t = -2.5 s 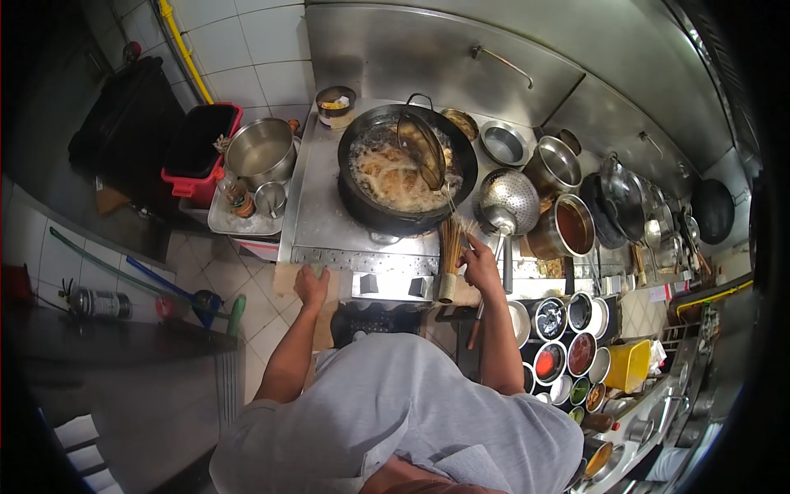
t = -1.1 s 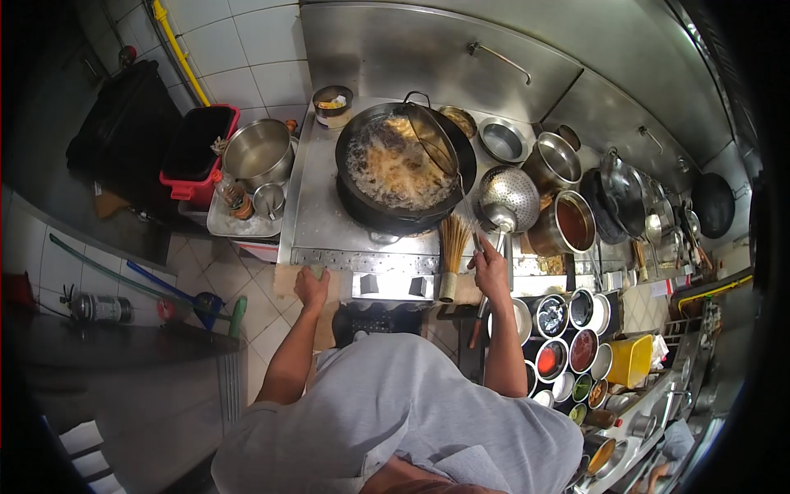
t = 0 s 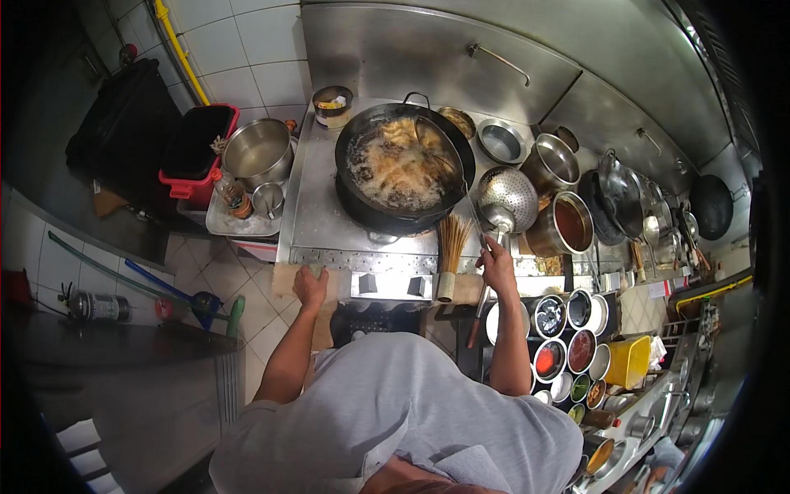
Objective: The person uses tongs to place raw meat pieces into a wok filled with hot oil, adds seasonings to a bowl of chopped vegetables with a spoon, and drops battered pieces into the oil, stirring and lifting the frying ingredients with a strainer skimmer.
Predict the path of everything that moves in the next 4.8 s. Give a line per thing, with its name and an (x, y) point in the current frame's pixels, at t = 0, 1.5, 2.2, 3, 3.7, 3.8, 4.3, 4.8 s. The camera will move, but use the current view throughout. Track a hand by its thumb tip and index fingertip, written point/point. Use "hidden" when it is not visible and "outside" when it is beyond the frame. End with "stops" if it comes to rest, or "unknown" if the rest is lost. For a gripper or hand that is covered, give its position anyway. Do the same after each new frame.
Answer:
wire mesh strainer skimmer: (438, 151) (419, 152) (409, 157) (377, 151) (384, 151) (387, 154) (429, 140) (421, 157)
batch of golden battered meat pieces: (400, 163) (384, 166) (378, 170) (408, 159) (409, 159) (409, 160) (391, 161) (398, 166)
right hand: (483, 251)/(485, 236) (464, 242)/(462, 230) (461, 247)/(453, 237) (440, 248)/(440, 233) (446, 251)/(444, 232) (449, 253)/(447, 234) (473, 256)/(475, 238) (466, 262)/(468, 246)

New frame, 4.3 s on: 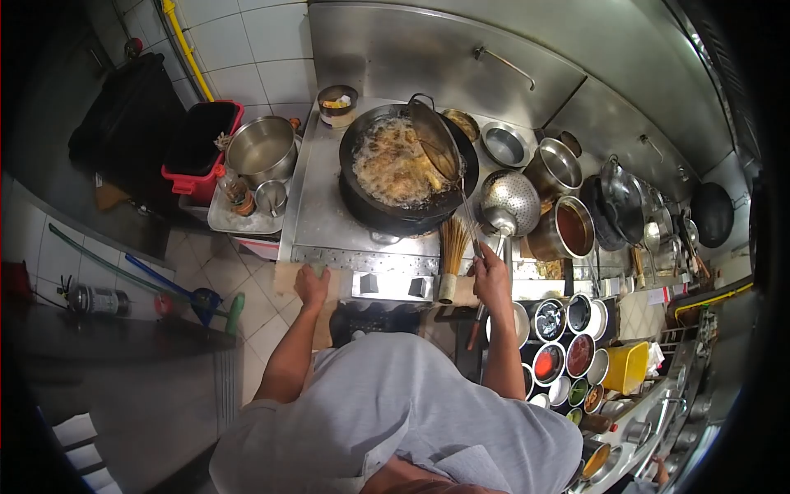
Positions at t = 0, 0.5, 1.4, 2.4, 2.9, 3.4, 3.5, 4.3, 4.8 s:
wire mesh strainer skimmer: (434, 142) (426, 158) (441, 148) (442, 151) (433, 145) (428, 155) (418, 155) (421, 155) (430, 149)
right hand: (475, 258)/(478, 241) (469, 264)/(471, 248) (472, 266)/(476, 249) (467, 263)/(471, 247) (464, 232)/(466, 219) (468, 231)/(464, 224) (463, 233)/(459, 227) (464, 241)/(462, 236) (467, 239)/(464, 230)

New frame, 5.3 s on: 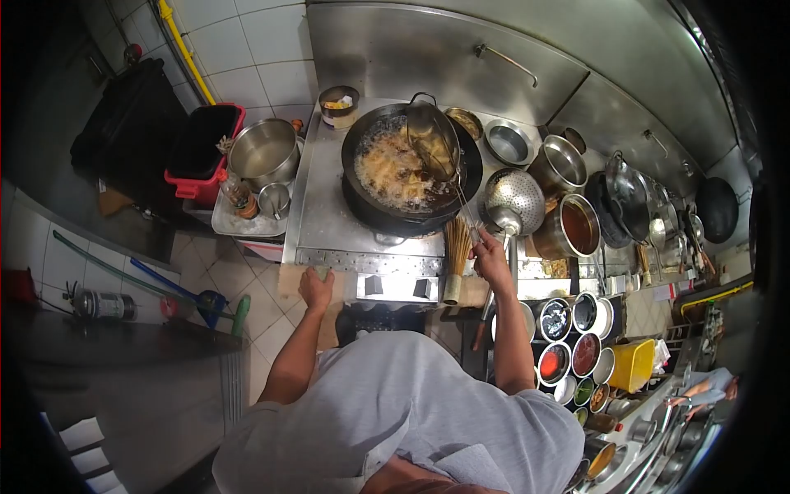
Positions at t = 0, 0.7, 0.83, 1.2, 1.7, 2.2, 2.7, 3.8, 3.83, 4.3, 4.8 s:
wire mesh strainer skimmer: (432, 143) (393, 136) (391, 143) (401, 142) (411, 162) (432, 158) (442, 151) (452, 167) (451, 168) (424, 169) (419, 171)
batch of golden battered meat pieces: (396, 167) (413, 161) (411, 162) (408, 168) (414, 163) (403, 168) (405, 165) (405, 163) (404, 163) (396, 160) (394, 159)
right hand: (474, 244)/(474, 229) (438, 237)/(439, 221) (438, 244)/(438, 230) (455, 261)/(457, 243) (472, 278)/(472, 259) (474, 272)/(476, 255) (477, 267)/(480, 250) (478, 257)/(476, 244) (476, 257)/(475, 245) (459, 254)/(458, 248) (468, 261)/(464, 255)

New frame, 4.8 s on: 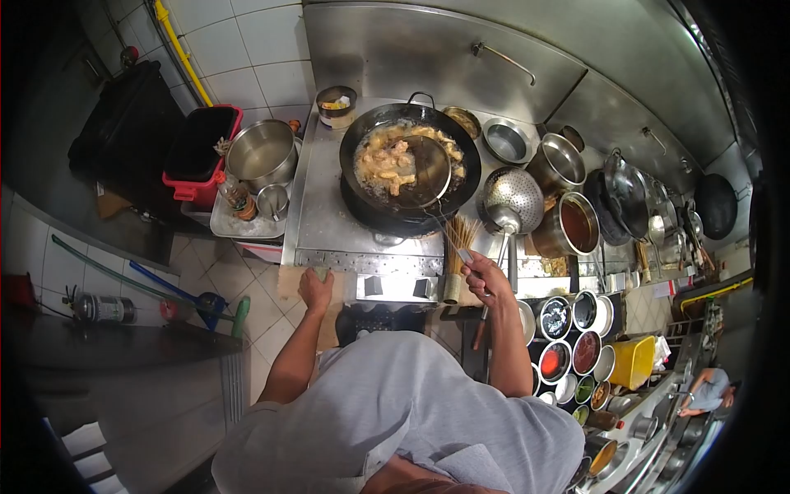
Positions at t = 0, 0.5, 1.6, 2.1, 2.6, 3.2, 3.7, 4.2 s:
wire mesh strainer skimmer: (417, 172) (431, 168) (387, 138) (383, 146) (408, 148) (438, 159) (428, 153) (439, 155)
batch of golden battered meat pieces: (393, 159) (391, 163) (413, 162) (413, 160) (404, 168) (402, 168) (404, 166) (396, 166)
right hand: (468, 261)/(464, 255) (478, 261)/(471, 253) (439, 245)/(440, 229) (428, 242)/(429, 226) (461, 273)/(460, 252) (467, 269)/(470, 252) (466, 262)/(468, 245) (461, 249)/(461, 237)

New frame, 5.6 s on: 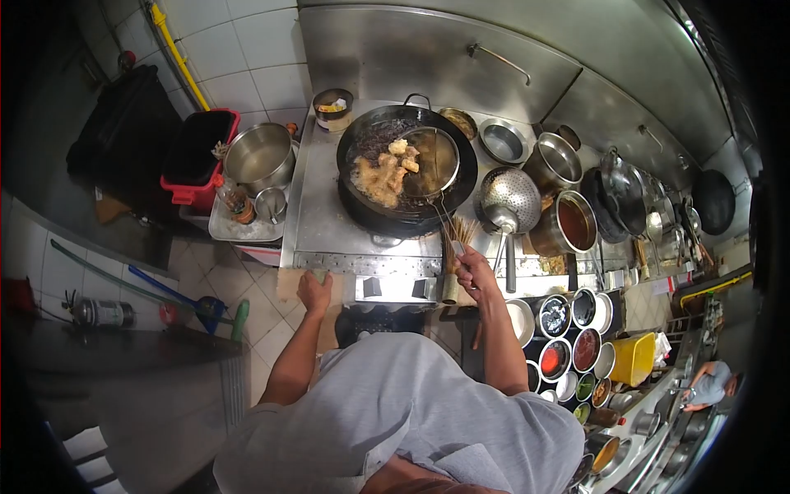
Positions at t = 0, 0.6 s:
wire mesh strainer skimmer: (425, 162) (441, 158)

